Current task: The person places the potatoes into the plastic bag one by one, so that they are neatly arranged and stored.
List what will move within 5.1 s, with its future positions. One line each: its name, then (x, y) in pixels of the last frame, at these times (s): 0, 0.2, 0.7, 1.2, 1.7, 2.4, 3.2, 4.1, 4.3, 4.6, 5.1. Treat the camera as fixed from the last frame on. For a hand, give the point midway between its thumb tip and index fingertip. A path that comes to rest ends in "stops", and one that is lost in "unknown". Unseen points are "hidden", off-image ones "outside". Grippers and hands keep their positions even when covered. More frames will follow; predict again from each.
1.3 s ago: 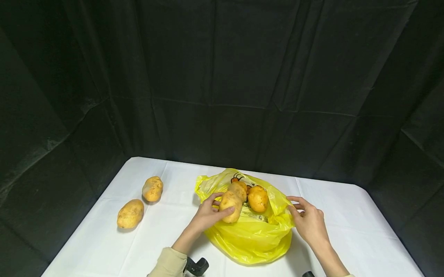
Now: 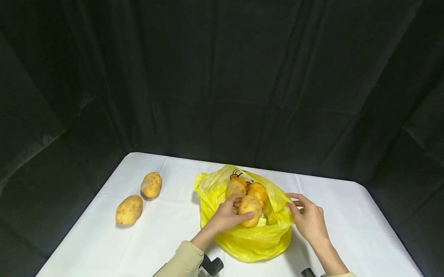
yellow potato: (250, 211) (253, 213) (260, 215) (266, 216) stops
left hand: (255, 201) (259, 204) (266, 206) (272, 208) (272, 208) (273, 206) (256, 200) (246, 197) (243, 196) (235, 192) (226, 190)

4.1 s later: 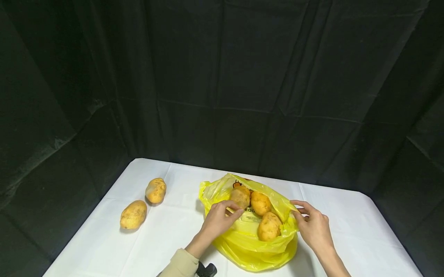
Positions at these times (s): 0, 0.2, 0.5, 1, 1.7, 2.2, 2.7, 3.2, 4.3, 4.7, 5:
yellow potato with a grey patch: (155, 191) (155, 191) (155, 191) (155, 191) (155, 191) (155, 191) (155, 191) (155, 191) (163, 189) stops
left hand: (249, 206) (246, 205) (239, 201) (230, 199) (210, 190) (199, 185) (181, 177) (176, 180) stops

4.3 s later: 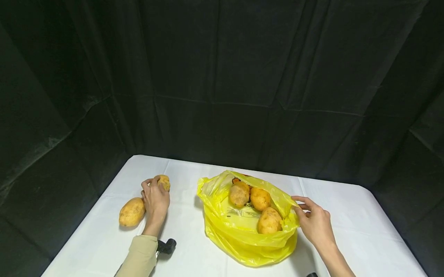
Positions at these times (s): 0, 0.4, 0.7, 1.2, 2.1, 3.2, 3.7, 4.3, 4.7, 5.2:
yellow potato with a grey patch: (161, 186) (162, 186) (163, 186) (165, 185) (180, 185) (197, 188) (213, 195) (224, 201) (230, 205) (236, 210)
left hand: (172, 179) (174, 180) (175, 179) (175, 181) (187, 177) (200, 181) (218, 187) (228, 192) (234, 196) (241, 200)

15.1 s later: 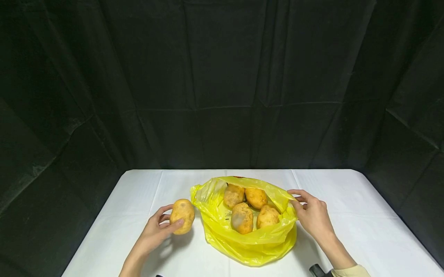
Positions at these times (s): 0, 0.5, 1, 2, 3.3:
oval yellow potato: (182, 216) (193, 216) (205, 215) (219, 210) (220, 214)
left hand: (190, 208) (201, 208) (211, 207) (224, 202) (226, 204)

